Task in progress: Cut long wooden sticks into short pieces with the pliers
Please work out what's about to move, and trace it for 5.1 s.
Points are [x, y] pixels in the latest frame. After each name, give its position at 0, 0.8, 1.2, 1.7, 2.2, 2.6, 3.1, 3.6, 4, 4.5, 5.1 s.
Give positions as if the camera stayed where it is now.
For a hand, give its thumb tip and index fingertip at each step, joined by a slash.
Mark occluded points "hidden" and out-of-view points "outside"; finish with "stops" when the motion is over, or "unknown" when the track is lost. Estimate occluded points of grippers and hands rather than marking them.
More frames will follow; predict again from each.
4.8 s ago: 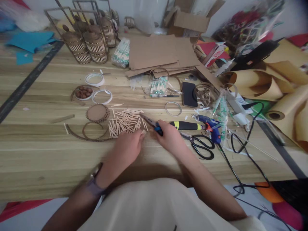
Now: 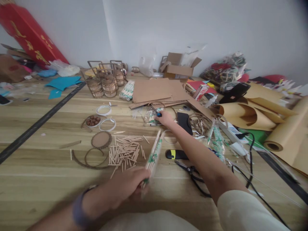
blue-handled pliers: hidden [162, 124] [163, 125] [160, 128] [155, 131] [163, 133] [163, 143] [160, 140] [167, 135] [169, 136] [158, 156]
bunch of wrapped chopsticks: [153, 157] [147, 136] stops
clear green-printed chopstick wrapper: hidden hidden hidden hidden hidden hidden [155, 132] [146, 139] [152, 150] [155, 156] [159, 178]
left hand: [149, 170]/[145, 186] [153, 134]/[148, 135] [151, 126]/[149, 122] [146, 139]/[144, 141] [134, 152]/[130, 151] [152, 183]/[149, 191] [154, 159]/[153, 159] [150, 157]/[149, 161] [149, 171]/[150, 175] [149, 180]/[147, 193] [141, 161]/[141, 171]

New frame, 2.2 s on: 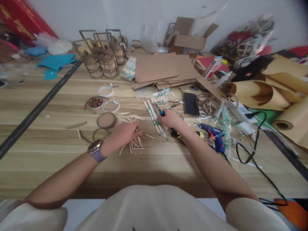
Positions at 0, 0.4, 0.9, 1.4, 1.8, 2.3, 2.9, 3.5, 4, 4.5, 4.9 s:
blue-handled pliers: [161, 112] [169, 113] [171, 122] [168, 119] [174, 114] [178, 115] [166, 134] [168, 154] [234, 112] [160, 147] [173, 137]
clear green-printed chopstick wrapper: hidden hidden [162, 111] [153, 119] [160, 129] [162, 134] [167, 153] [165, 158] [227, 117] hidden hidden
long wooden stick: hidden hidden hidden hidden hidden hidden hidden [144, 137] [151, 148] [154, 142] [168, 136]
long wooden stick: hidden hidden hidden hidden hidden hidden hidden [142, 138] [149, 152] [153, 151] [153, 151]
left hand: [141, 132]/[137, 131] [160, 158]/[158, 164] [161, 137]/[160, 138] [158, 136]/[156, 139] [157, 148]/[158, 152] [157, 155]/[156, 165] [149, 139]/[149, 148] [142, 127]/[145, 135] [145, 127]/[143, 135] [154, 128]/[152, 134] [149, 133]/[152, 135]
right hand: [159, 119]/[160, 118] [164, 118]/[166, 119] [158, 121]/[160, 123] [158, 117]/[159, 120] [165, 110]/[166, 115] [167, 111]/[171, 122] [155, 137]/[161, 144] [161, 157]/[169, 163] [226, 115]/[226, 119] [156, 151]/[160, 153] [165, 140]/[170, 145]

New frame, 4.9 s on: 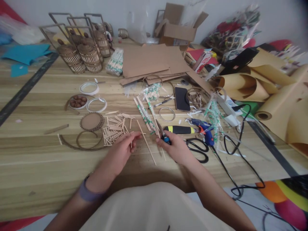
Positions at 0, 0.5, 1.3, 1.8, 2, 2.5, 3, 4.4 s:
blue-handled pliers: [164, 135] [153, 132] [148, 141] [152, 142] [152, 142] [152, 142] [147, 154] [151, 149]
long wooden stick: [158, 135] [146, 134] [125, 119] [129, 119] [128, 116] [129, 118] [134, 116] [148, 129]
short wooden stick piece: hidden hidden hidden hidden hidden hidden [139, 144] [137, 153]
left hand: [138, 134]/[142, 135] [152, 146]/[154, 153] [142, 133]/[143, 141] [145, 133]/[146, 134] [144, 134]/[145, 135] [143, 133]/[143, 135] [144, 136]/[145, 140] [143, 149]/[146, 155]
right hand: [156, 139]/[161, 144] [139, 135]/[148, 137] [141, 145]/[142, 141] [141, 142]/[143, 149] [141, 142]/[143, 148] [140, 145]/[145, 146] [141, 152]/[140, 153] [155, 166]/[151, 161]

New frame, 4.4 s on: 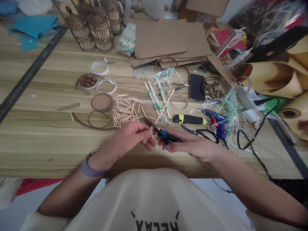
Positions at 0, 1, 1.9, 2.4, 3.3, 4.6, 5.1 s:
blue-handled pliers: [163, 133] [162, 134] [161, 133] [164, 132] [155, 116] [152, 116] [153, 117]
long wooden stick: [161, 113] [163, 114] [163, 115] [159, 105] hidden [167, 107] [163, 107]
short wooden stick piece: [148, 135] [149, 134] [150, 131] [147, 122] hidden [149, 128] [148, 130]
left hand: [154, 132]/[156, 139] [155, 133]/[154, 141] [155, 130]/[152, 141] [149, 125]/[146, 136] [146, 126]/[145, 131] [157, 121]/[152, 129] [161, 127]/[157, 134]
right hand: [166, 149]/[161, 145] [163, 146]/[161, 143] [165, 148]/[158, 142] [165, 145]/[161, 142] [155, 121]/[157, 117] [155, 124]/[151, 119] [153, 123]/[149, 115]

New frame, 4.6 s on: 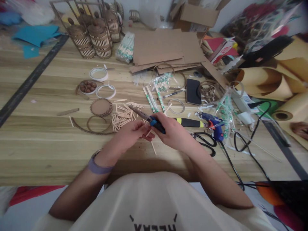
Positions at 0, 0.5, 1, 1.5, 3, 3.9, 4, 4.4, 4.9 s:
blue-handled pliers: [151, 121] [152, 122] [155, 122] [159, 125] [162, 139] [163, 141] stops
long wooden stick: [164, 112] [161, 112] [148, 111] [149, 111] [159, 125] stops
short wooden stick piece: [148, 132] [147, 134] [146, 127] [147, 127] [150, 139] [151, 137] stops
left hand: [155, 125]/[150, 133] [159, 131]/[156, 138] [156, 120]/[153, 128] [156, 123]/[155, 130] [160, 138]/[157, 147] [157, 138]/[156, 147] [156, 138]/[154, 146] [155, 137]/[153, 149] [155, 136]/[150, 149]
right hand: [153, 129]/[150, 123] [152, 128]/[148, 120] [146, 133]/[151, 119] [148, 137]/[155, 123] [163, 151]/[159, 151] [162, 151]/[159, 150] [161, 152]/[159, 150] [160, 152]/[154, 148] [158, 152]/[156, 149]

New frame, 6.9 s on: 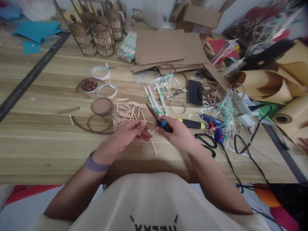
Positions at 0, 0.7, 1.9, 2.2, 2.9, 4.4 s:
blue-handled pliers: [160, 121] [153, 124] [157, 126] [170, 136] [163, 140] [162, 140]
long wooden stick: [153, 132] [149, 134] [147, 121] [146, 123] [156, 131] [157, 131]
short wooden stick piece: [143, 125] [147, 134] [145, 125] [143, 128] [150, 138] [151, 136]
left hand: [150, 123]/[148, 131] [157, 132]/[154, 139] [155, 124]/[155, 129] [151, 128]/[150, 133] [159, 138]/[156, 147] [155, 134]/[148, 149]
right hand: [156, 127]/[157, 128] [151, 130]/[144, 121] [148, 136]/[154, 126] [163, 145]/[164, 145] [161, 154]/[162, 152] [159, 153]/[157, 149]

